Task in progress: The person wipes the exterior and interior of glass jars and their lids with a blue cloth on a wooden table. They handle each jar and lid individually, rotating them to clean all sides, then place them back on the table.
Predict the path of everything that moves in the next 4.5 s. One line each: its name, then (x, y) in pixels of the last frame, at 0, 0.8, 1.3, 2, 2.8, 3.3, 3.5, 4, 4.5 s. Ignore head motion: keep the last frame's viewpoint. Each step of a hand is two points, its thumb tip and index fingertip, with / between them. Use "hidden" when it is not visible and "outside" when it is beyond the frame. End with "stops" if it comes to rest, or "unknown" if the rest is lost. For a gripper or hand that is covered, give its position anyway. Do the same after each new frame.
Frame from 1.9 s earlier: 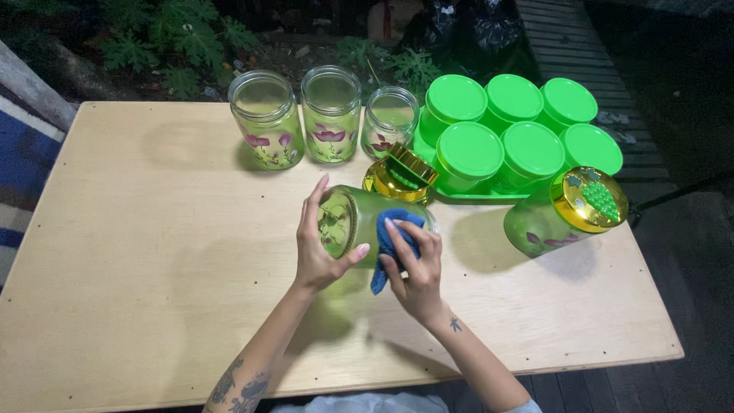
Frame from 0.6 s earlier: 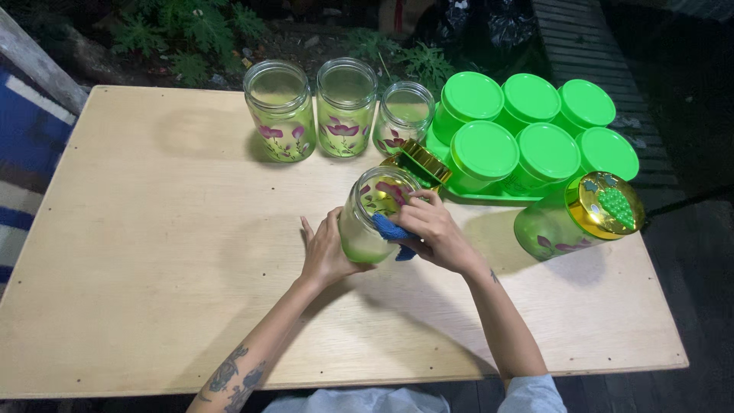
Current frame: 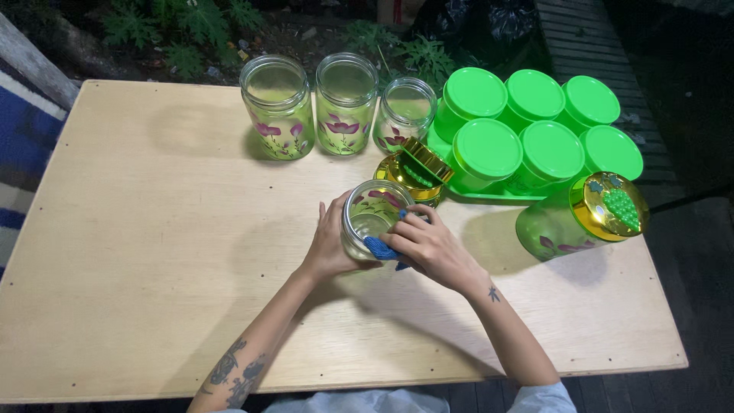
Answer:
green-tinted glass jar with purple flowers: (376, 221) (373, 224) (377, 222) (379, 224) (299, 189) (300, 184) (307, 191) stops
blue cloth: (387, 245) (361, 169) (390, 193) (422, 228) (395, 249) (401, 263) stops
gold lid with green grape ornament: (425, 163) (425, 163) (425, 163) (425, 163) (425, 163) (425, 163) (425, 163) (428, 158) (415, 174)
left hand: (383, 268)/(353, 192) (384, 264)/(348, 195) (386, 263)/(350, 193) (375, 269)/(346, 183) (336, 194)/(262, 169) (334, 193)/(256, 167) (329, 208)/(250, 185) (373, 213)/(368, 179) (391, 186)/(396, 166)
right hand: (396, 257)/(381, 236) (381, 197)/(351, 168) (393, 191)/(390, 173) (425, 232)/(424, 206) (404, 250)/(403, 226) (416, 238)/(419, 212) (441, 184)/(452, 161) (431, 171)/(444, 150) (410, 214)/(412, 196)

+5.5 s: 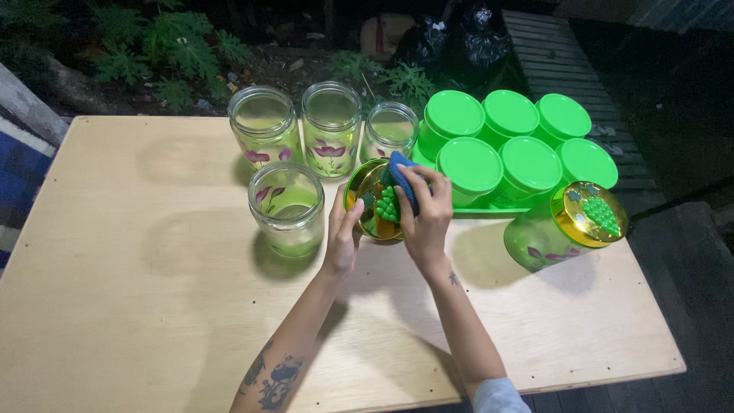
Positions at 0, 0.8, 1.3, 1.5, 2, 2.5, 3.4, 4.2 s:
blue cloth: (403, 178) (388, 216) (418, 206) (392, 211) (368, 220) (361, 227) (418, 208) (396, 210)
gold lid with green grape ornament: (380, 198) (380, 195) (398, 214) (395, 211) (357, 186) (372, 193) (390, 216) (362, 197)
left hand: (360, 201)/(362, 176) (341, 196)/(348, 172) (376, 208)/(388, 190) (376, 210)/(386, 193) (310, 192)/(318, 167) (322, 197)/(336, 173) (373, 211)/(386, 196) (318, 192)/(337, 179)
right hand: (399, 188)/(401, 166) (382, 226)/(380, 210) (420, 214)/(418, 187) (400, 226)/(391, 202) (363, 229)/(359, 212) (356, 243)/(350, 224) (417, 210)/(416, 184) (397, 210)/(402, 183)

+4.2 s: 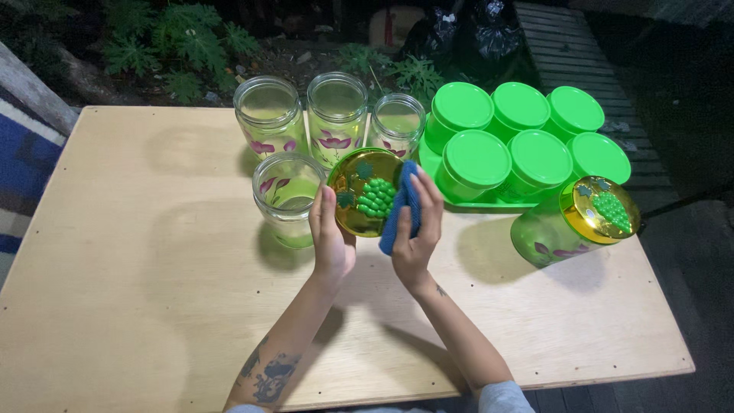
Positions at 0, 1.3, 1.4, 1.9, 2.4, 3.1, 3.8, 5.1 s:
blue cloth: (403, 206) (375, 214) (375, 216) (400, 193) (385, 211) (374, 223) (409, 209) (403, 204)
gold lid with green grape ornament: (368, 193) (375, 190) (370, 185) (392, 201) (395, 206) (386, 213) (407, 209) (382, 180)
left hand: (324, 188)/(344, 174) (320, 189)/(349, 171) (318, 188)/(343, 168) (354, 202)/(373, 185) (361, 217)/(378, 188) (345, 213)/(367, 197) (390, 203)/(402, 190) (342, 179)/(355, 165)
right hand: (404, 206)/(408, 179) (360, 237)/(344, 223) (368, 243)/(351, 232) (390, 220)/(381, 198) (382, 215)/(380, 189) (372, 253)/(366, 210) (405, 223)/(403, 198) (390, 220)/(392, 192)

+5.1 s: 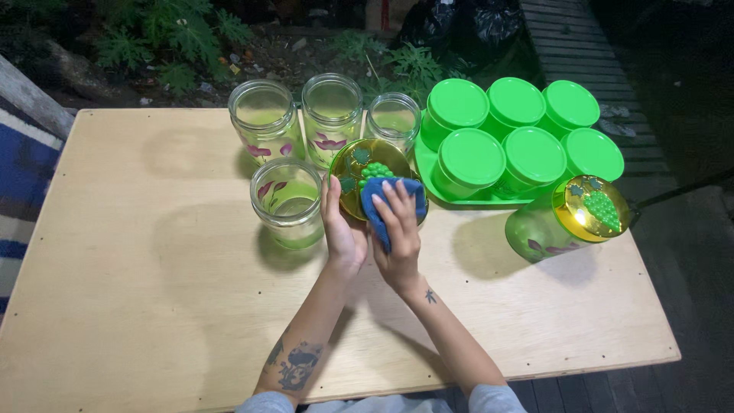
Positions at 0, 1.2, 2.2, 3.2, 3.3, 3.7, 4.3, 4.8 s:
blue cloth: (389, 205) (383, 185) (388, 185) (432, 204) (409, 218) (374, 236) (362, 216) (381, 261)
gold lid with green grape ornament: (369, 180) (366, 204) (369, 211) (391, 183) (376, 197) (345, 206) (364, 229) (366, 231)
left hand: (329, 180)/(343, 165) (325, 196)/(347, 182) (367, 207)/(365, 194) (379, 226)/(340, 174) (381, 224)/(345, 170) (306, 201)/(337, 187) (335, 209)/(367, 206) (355, 228)/(372, 185)
right hand: (377, 221)/(377, 194) (374, 204)/(371, 183) (389, 193)/(391, 169) (421, 198)/(432, 178) (398, 214)/(409, 193) (384, 257)/(359, 241) (371, 227)/(358, 205) (381, 263)/(370, 236)

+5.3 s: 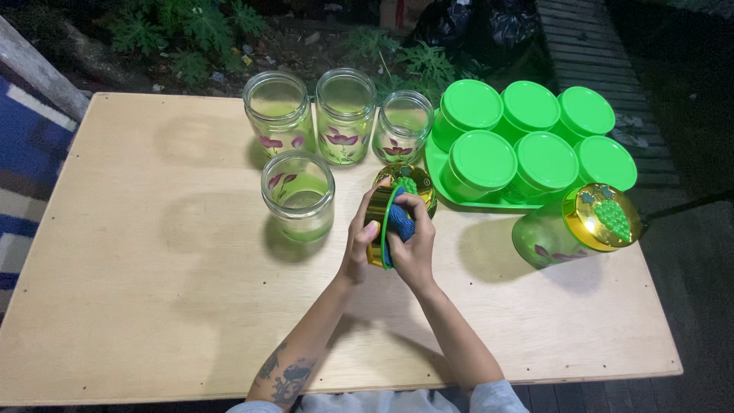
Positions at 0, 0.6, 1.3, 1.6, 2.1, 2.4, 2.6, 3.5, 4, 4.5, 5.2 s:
blue cloth: (399, 224) (393, 217) (393, 221) (394, 245) (387, 235) (386, 224) (396, 203) (399, 222) (392, 221) (389, 233) (396, 227)
gold lid with green grape ornament: (384, 226) (367, 216) (382, 222) (382, 222) (384, 223) (372, 228) (375, 235) (368, 227) (377, 223) (377, 219) (385, 224)
left hand: (373, 228)/(385, 182) (353, 207)/(377, 176) (370, 216)/(383, 182) (358, 208)/(381, 180) (357, 204)/(385, 184) (348, 204)/(380, 204) (353, 206)/(384, 210) (345, 223)/(362, 183) (362, 220)/(373, 182) (357, 204)/(379, 179) (375, 215)/(392, 185)
right hand: (392, 230)/(395, 201) (398, 238)/(388, 216) (395, 224)/(391, 199) (399, 250)/(392, 226) (393, 250)/(376, 221) (394, 257)/(374, 246) (386, 237)/(375, 229) (392, 242)/(393, 209) (387, 239)/(379, 203) (380, 243)/(381, 223) (400, 231)/(392, 213)

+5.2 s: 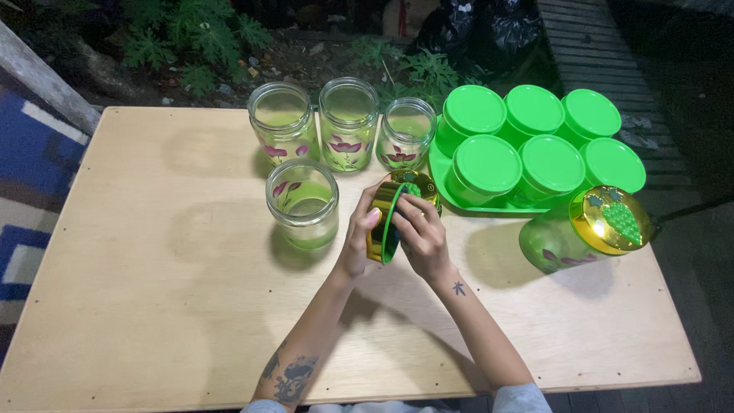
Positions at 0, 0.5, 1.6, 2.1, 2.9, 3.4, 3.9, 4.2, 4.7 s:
blue cloth: (396, 224) (409, 214) (376, 216) (377, 203) (405, 205) (392, 205) (424, 214) (390, 219) hidden
gold lid with green grape ornament: (384, 221) (370, 214) (370, 219) (367, 214) (372, 200) (378, 205) (377, 209) (387, 215) (388, 209)
left hand: (374, 212)/(390, 183) (337, 206)/(365, 179) (340, 207)/(371, 179) (342, 198)/(371, 182) (353, 198)/(381, 157) (361, 198)/(382, 159) (361, 207)/(378, 163) (367, 190)/(401, 192) (396, 222)/(379, 159)
right hand: (400, 228)/(391, 210) (403, 216)/(410, 196) (373, 219)/(374, 194) (376, 223)/(363, 199) (408, 207)/(414, 185) (378, 214)/(394, 178) (430, 225)/(422, 200) (387, 234)/(388, 208) (391, 236)/(381, 220)

